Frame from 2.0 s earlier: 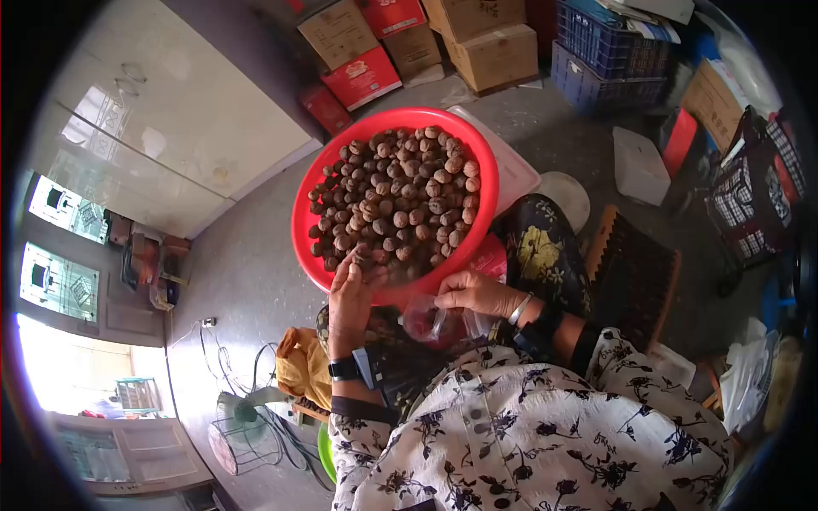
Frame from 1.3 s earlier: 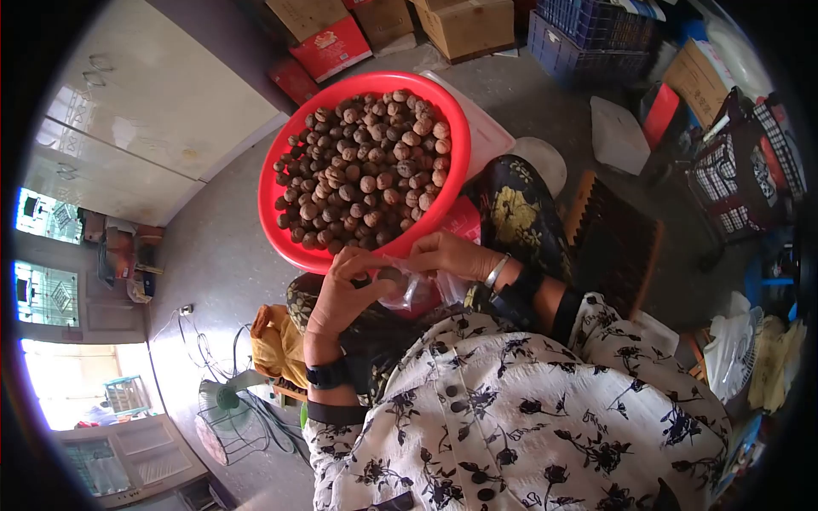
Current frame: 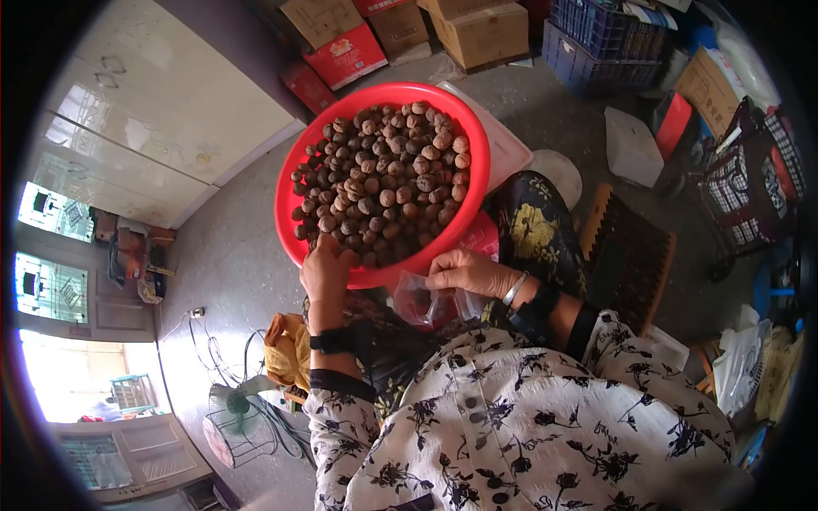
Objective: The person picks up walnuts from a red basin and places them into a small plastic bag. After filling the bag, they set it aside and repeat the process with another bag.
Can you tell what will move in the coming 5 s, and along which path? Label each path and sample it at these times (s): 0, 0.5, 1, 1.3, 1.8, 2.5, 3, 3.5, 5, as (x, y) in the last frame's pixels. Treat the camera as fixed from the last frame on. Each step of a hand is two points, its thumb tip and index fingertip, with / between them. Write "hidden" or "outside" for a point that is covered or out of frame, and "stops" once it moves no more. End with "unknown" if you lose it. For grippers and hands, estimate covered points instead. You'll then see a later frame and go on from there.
brown walnut: hidden (327, 264) (367, 286) (408, 300) hidden hidden hidden hidden hidden
brown walnut: hidden hidden hidden hidden hidden hidden (336, 242) (340, 268) hidden
left hand: (351, 255)/(335, 246) (331, 273)/(322, 253) (370, 296)/(367, 276) (407, 309)/(405, 286) (346, 266)/(339, 254) (353, 241)/(337, 218) (348, 245)/(331, 227) (336, 273)/(341, 258) (367, 268)/(364, 260)

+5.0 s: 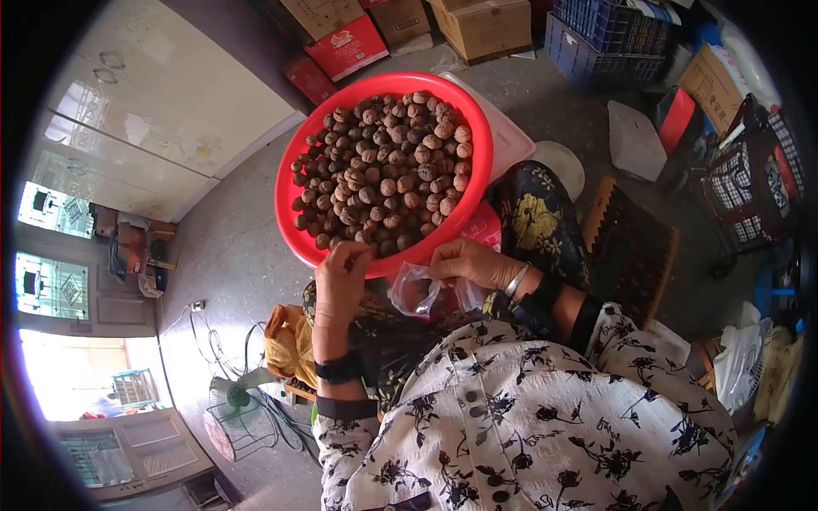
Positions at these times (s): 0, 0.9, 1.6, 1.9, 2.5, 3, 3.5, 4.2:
brown walnut: hidden (353, 228) (356, 248) (380, 273) hidden hidden hidden hidden
brown walnut: hidden hidden hidden hidden hidden hidden (322, 239) (346, 259)
left hand: (367, 258)/(364, 249) (353, 233)/(351, 217) (351, 256)/(351, 230) (378, 283)/(377, 257) (409, 296)/(408, 271) (330, 240)/(322, 232) (328, 245)/(317, 231) (326, 263)/(343, 244)

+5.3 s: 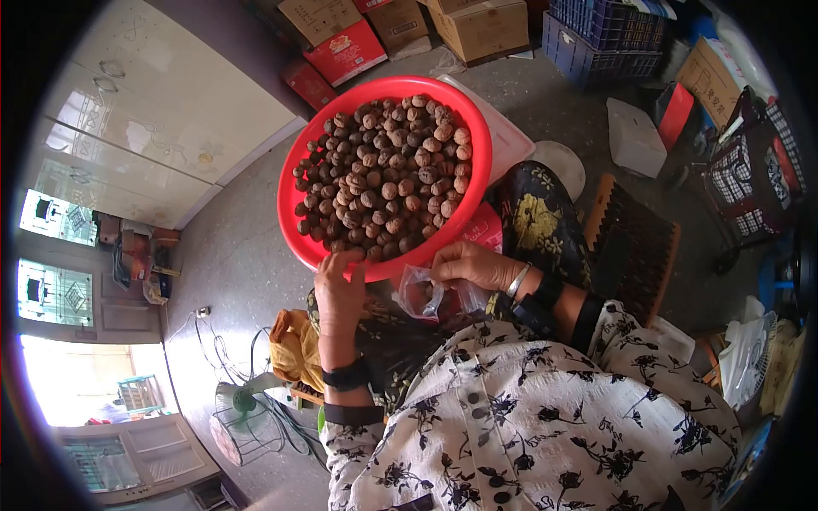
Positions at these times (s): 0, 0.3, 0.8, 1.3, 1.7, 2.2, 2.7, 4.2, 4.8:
light brown walnut: hidden hidden (342, 244) (324, 266) (351, 273) (413, 293) (425, 303) (427, 304) hidden
brown walnut: hidden hidden hidden hidden hidden hidden hidden (355, 260) (421, 290)
left hand: (360, 265)/(356, 254) (348, 251)/(332, 237) (349, 250)/(334, 237) (322, 273)/(316, 253) (344, 279)/(345, 259) (419, 303)/(410, 279) (356, 258)/(353, 253) (344, 262)/(352, 249) (409, 299)/(409, 277)

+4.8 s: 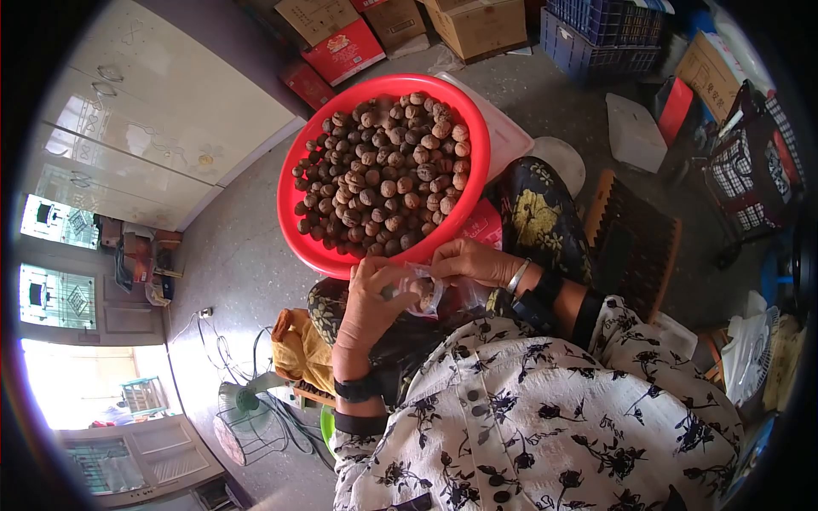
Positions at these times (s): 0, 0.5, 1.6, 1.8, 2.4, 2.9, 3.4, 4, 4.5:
brown walnut: hidden hidden (336, 231) (337, 239) (400, 280) (410, 288) hidden hidden hidden
left hand: (409, 297)/(408, 274) (358, 246)/(351, 230) (327, 230)/(339, 222) (324, 238)/(342, 230) (403, 288)/(398, 269) (408, 301)/(406, 273) (375, 251)/(368, 238) (384, 226)/(378, 204) (365, 233)/(365, 216)

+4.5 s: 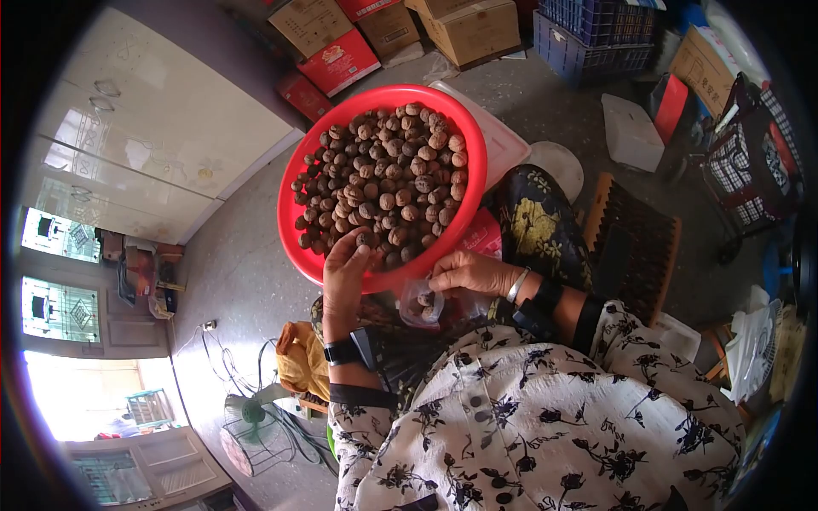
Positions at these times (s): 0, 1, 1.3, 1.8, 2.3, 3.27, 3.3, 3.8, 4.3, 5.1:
dark brown walnut: (366, 240) (413, 303) hidden hidden hidden hidden hidden hidden hidden hidden
light brown walnut: hidden hidden hidden hidden (362, 244) (340, 256) (340, 256) (335, 256) (387, 292) (418, 311)
left hand: (365, 246)/(365, 229) (408, 307)/(402, 293) (368, 282)/(362, 273) (381, 265)/(369, 260) (363, 256)/(354, 237) (346, 268)/(332, 246) (347, 269)/(332, 246) (340, 267)/(328, 246) (386, 305)/(381, 276) (392, 260)/(386, 243)

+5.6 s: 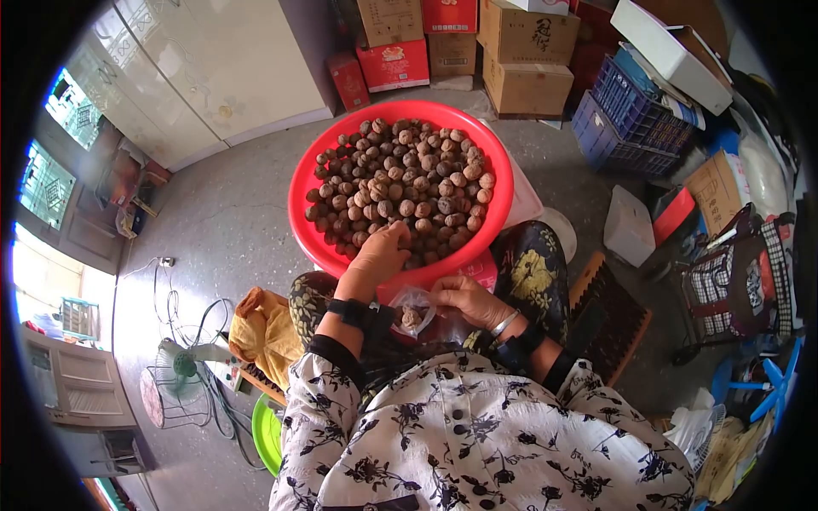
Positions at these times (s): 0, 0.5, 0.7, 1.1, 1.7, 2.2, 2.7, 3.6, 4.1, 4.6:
brown walnut: hidden (373, 223) (372, 223) (374, 228) (391, 259) (412, 306) hidden hidden hidden hidden
left hand: (407, 253)/(409, 239) (361, 226)/(373, 212) (364, 229)/(370, 211) (379, 241)/(369, 216) (393, 270)/(392, 244) (405, 318)/(422, 291) (402, 269)/(406, 253) (411, 246)/(413, 238) (384, 228)/(387, 211) (387, 237)/(387, 213)

